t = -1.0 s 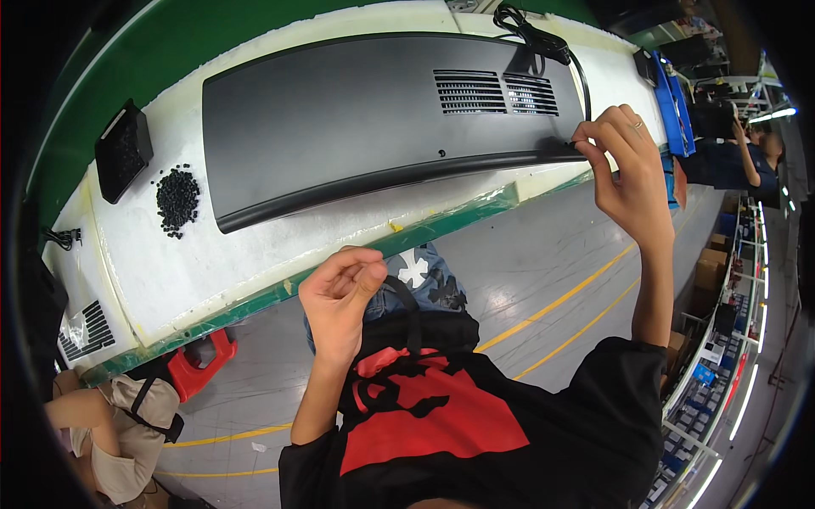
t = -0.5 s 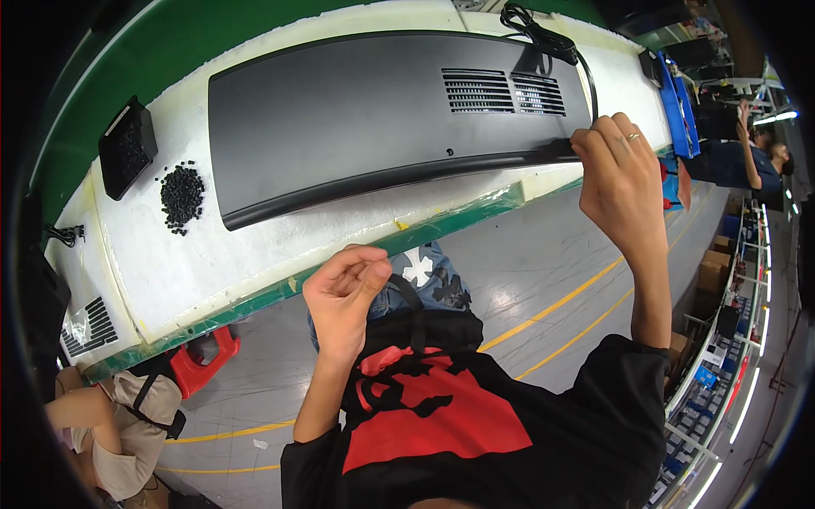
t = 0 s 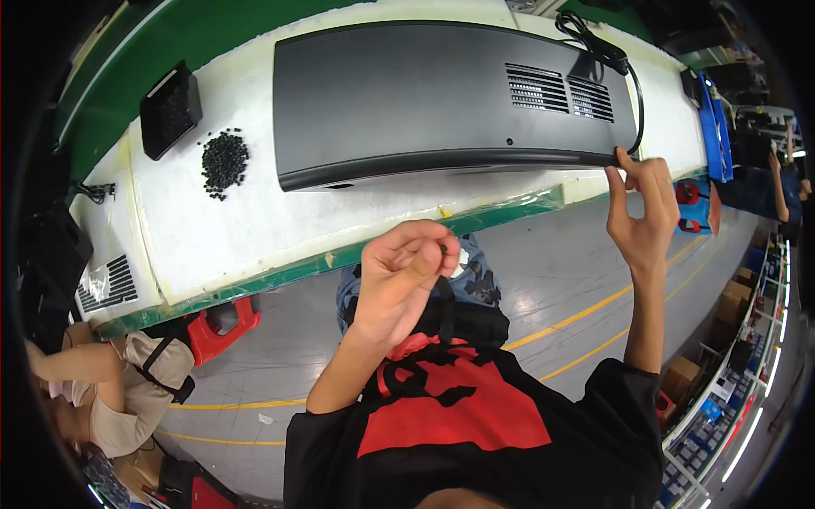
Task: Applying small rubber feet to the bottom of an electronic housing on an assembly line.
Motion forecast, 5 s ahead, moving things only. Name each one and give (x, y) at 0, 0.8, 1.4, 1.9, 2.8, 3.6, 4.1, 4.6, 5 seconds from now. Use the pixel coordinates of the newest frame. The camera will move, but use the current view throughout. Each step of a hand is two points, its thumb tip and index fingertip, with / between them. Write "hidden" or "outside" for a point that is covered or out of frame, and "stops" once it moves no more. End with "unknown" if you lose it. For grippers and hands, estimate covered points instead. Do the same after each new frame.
dark gray vented electronic housing: (461, 102) (461, 102) (461, 102) (461, 102) (461, 102) (447, 101) (454, 81) (422, 90) (453, 81)
small black rubber foot: (443, 249) (464, 246) (462, 239) (518, 153) hidden (463, 127) hidden hidden hidden
left hand: (427, 253)/(442, 231) (442, 269)/(451, 238) (451, 243)/(447, 216) (431, 235)/(438, 221) (286, 244)/(293, 233) (298, 181)/(307, 156) (283, 105)/(265, 74) (248, 132)/(245, 107) (226, 171)/(216, 153)
right hand: (616, 168)/(619, 150) (489, 272)/(484, 253) (475, 247)/(473, 238) (542, 154)/(535, 143) (535, 126)/(531, 104) (563, 166)/(563, 144) (645, 54)/(629, 30) (588, 55)/(582, 28) (630, 144)/(629, 130)

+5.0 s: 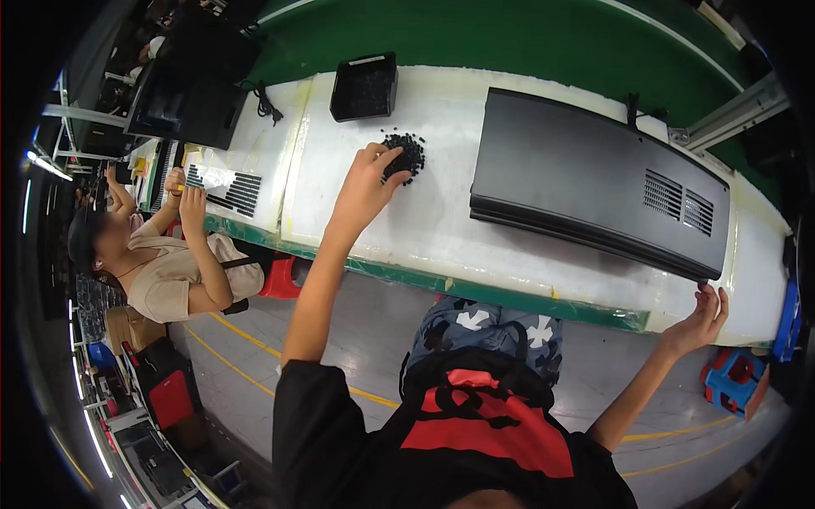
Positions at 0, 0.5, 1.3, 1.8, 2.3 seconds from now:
small black rubber foot: hidden (420, 214) (420, 214) (438, 214) hidden
left hand: (402, 166)/(400, 148) (400, 159)/(399, 152) (423, 237)/(429, 225) (432, 220)/(431, 215) (431, 217)/(430, 211)
right hand: (715, 299)/(720, 287) (695, 330)/(703, 321) (559, 292)/(560, 289) (501, 328)/(501, 323) (500, 327)/(500, 324)

